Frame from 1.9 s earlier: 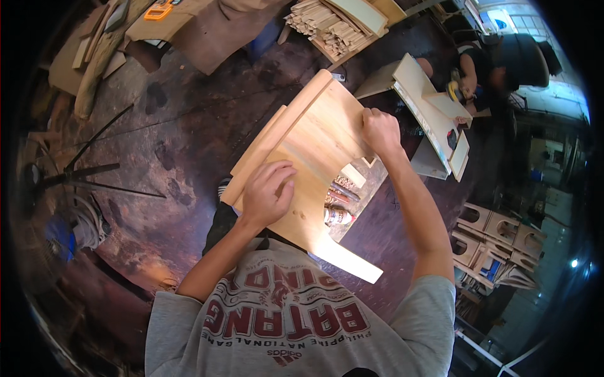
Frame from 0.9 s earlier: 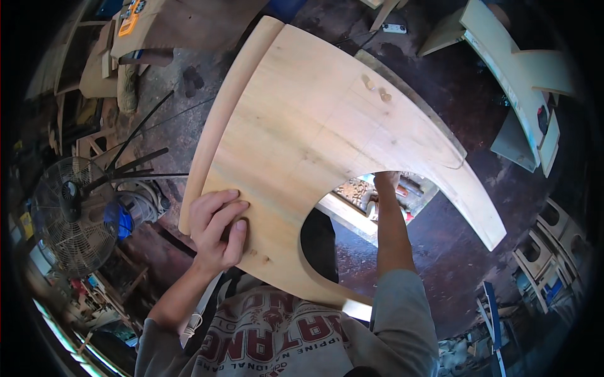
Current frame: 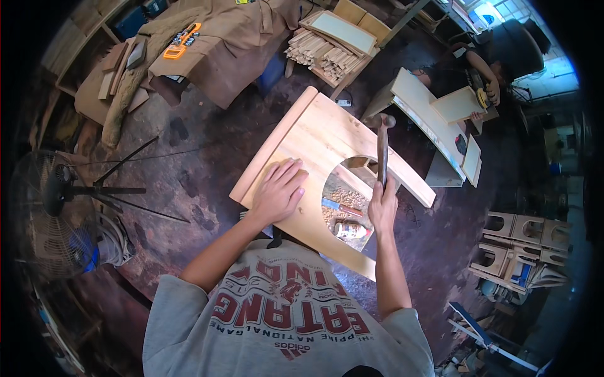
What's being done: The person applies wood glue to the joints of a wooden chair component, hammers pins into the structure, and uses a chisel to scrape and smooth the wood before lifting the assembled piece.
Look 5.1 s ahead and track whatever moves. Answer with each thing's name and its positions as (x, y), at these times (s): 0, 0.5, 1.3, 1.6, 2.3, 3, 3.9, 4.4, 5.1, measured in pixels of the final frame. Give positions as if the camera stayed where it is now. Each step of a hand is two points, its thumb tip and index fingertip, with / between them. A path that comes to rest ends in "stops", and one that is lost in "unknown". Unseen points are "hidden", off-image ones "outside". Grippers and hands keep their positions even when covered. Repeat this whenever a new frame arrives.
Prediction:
hammer with dark handle: (382, 151) (375, 146) (371, 145) (369, 143) (380, 130) (363, 162) (338, 250) (321, 237) (326, 236)
left hand: (302, 190)/(305, 175) (303, 189)/(306, 176) (303, 189)/(306, 178) (303, 190)/(307, 179) (303, 190)/(306, 181) (294, 181)/(301, 169) (289, 179)/(299, 170) (289, 178)/(298, 169) (283, 174)/(295, 166)
right hand: (378, 184)/(382, 179) (377, 174)/(382, 163) (373, 174)/(380, 163) (372, 173)/(379, 160) (371, 165)/(380, 153) (362, 198)/(369, 186) (317, 278)/(332, 268) (313, 271)/(327, 261) (313, 273)/(327, 262)

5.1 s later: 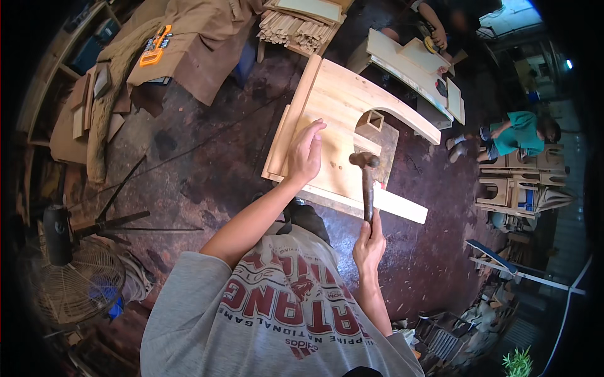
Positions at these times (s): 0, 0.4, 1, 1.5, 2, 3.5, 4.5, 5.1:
hammer with dark handle: (367, 185) (370, 186) (370, 183) (370, 184) (394, 153) (358, 157) stops
flat steel blade tool with wooden handle: (369, 164) (369, 164) (369, 164) (369, 164) (369, 164) (414, 149) (331, 183) (330, 182)
left hand: (317, 134)/(323, 126) (317, 134)/(323, 126) (316, 134)/(322, 126) (316, 135)/(321, 127) (322, 144)/(325, 137) (329, 178)/(327, 165) (408, 221)/(405, 201) (409, 221)/(405, 202)
right hand: (365, 224)/(374, 210) (368, 223)/(377, 209) (366, 223)/(373, 208) (366, 222)/(374, 206) (406, 175)/(406, 170) (421, 180)/(415, 166) (338, 225)/(342, 204) (338, 224)/(345, 202)

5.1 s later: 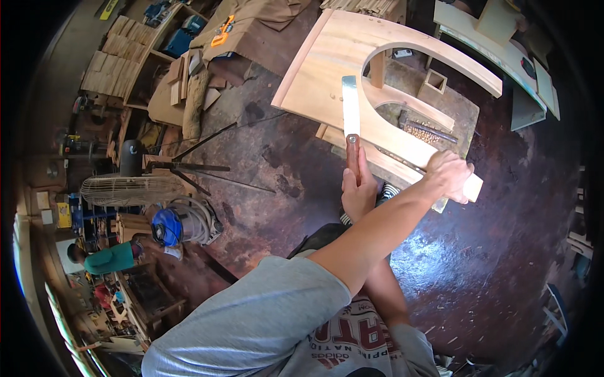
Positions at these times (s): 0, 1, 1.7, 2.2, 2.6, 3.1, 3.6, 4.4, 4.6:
flat steel blade tool with wooden handle: (352, 127) (350, 135) (346, 128) (344, 137) (342, 131) (341, 127) (340, 125) (338, 117) (337, 134)
right hand: (349, 172)/(363, 149) (348, 176)/(361, 151) (343, 176)/(358, 153) (337, 178)/(355, 158) (332, 176)/(351, 156) (335, 168)/(351, 149) (336, 172)/(351, 152) (334, 161)/(347, 143) (337, 179)/(350, 159)

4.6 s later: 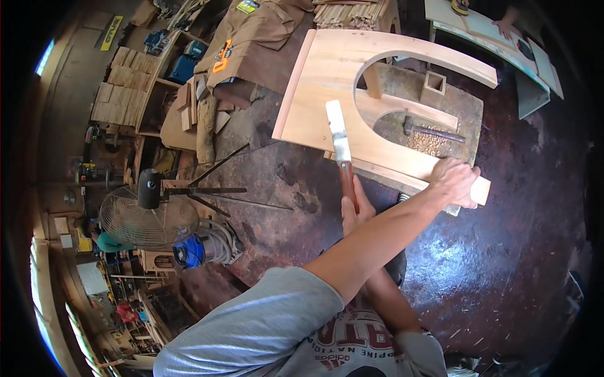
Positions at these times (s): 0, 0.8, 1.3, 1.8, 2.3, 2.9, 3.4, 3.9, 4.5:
flat steel blade tool with wooden handle: (342, 151) (298, 195) (420, 274) (429, 67) (384, 54) (387, 59) (385, 58) (384, 60) (378, 52)
left hand: (469, 206)/(466, 177) (469, 206)/(466, 178) (483, 203)/(473, 176) (468, 206)/(467, 176) (457, 199)/(450, 187) (455, 205)/(451, 189) (451, 202)/(448, 189) (455, 194)/(452, 184) (458, 204)/(455, 181)
right hand: (344, 197)/(355, 176) (321, 226)/(324, 198) (441, 287)/(432, 269) (455, 107)/(452, 91) (398, 78)/(396, 68) (400, 84)/(399, 70) (400, 85)/(399, 73) (398, 86)/(397, 74) (391, 80)/(392, 66)

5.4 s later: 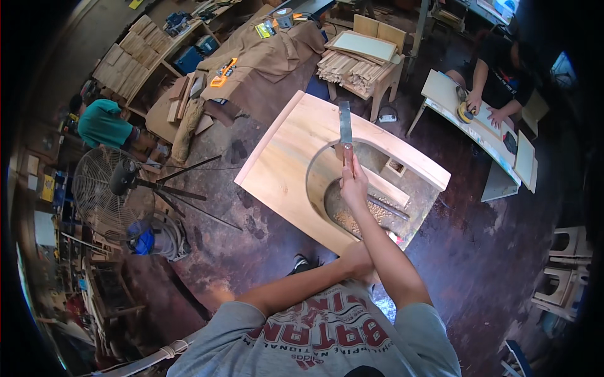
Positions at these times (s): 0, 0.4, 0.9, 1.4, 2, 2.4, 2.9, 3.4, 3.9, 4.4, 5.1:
wooden stool frame with arched legs: (294, 162) (294, 162) (294, 162) (294, 162) (294, 162) (294, 162) (294, 162) (298, 154) (292, 133) (210, 131) (246, 154)
flat steel blade tool with wooden handle: (346, 138) (343, 134) (343, 130) (343, 130) (295, 146) (373, 186) (370, 218) (363, 205) stops
left hand: (378, 275)/(386, 255) (379, 275)/(388, 253) (375, 273)/(383, 257) (373, 279)/(381, 257) (381, 273)/(385, 257) (372, 279)/(381, 256) (266, 236)/(262, 232) (238, 161)/(253, 165) (259, 123)/(276, 127) (233, 161)/(248, 159) (290, 109)/(298, 130)
right hand: (344, 163)/(353, 151) (342, 160)/(351, 146) (344, 156)/(351, 144) (347, 161)/(353, 145) (318, 175)/(317, 158) (403, 210)/(396, 206) (386, 229)/(387, 227) (319, 240)/(327, 201) (306, 221)/(320, 180) (135, 142)/(196, 55) (244, 282)/(259, 281)

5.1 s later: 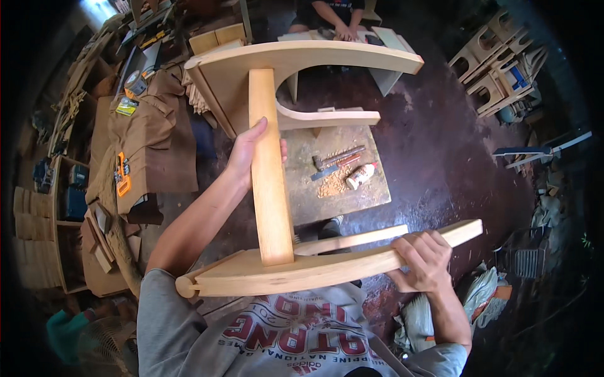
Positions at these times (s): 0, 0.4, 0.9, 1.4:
wooden stool frame with arched legs: (278, 174) (294, 178) (305, 195) (298, 173)
left hand: (263, 117)/(278, 132) (288, 143)/(302, 156) (294, 165)/(306, 173) (263, 155)/(284, 166)
right hand: (387, 264)/(400, 243) (393, 235)/(422, 206) (369, 176)/(382, 167) (345, 121)/(359, 123)

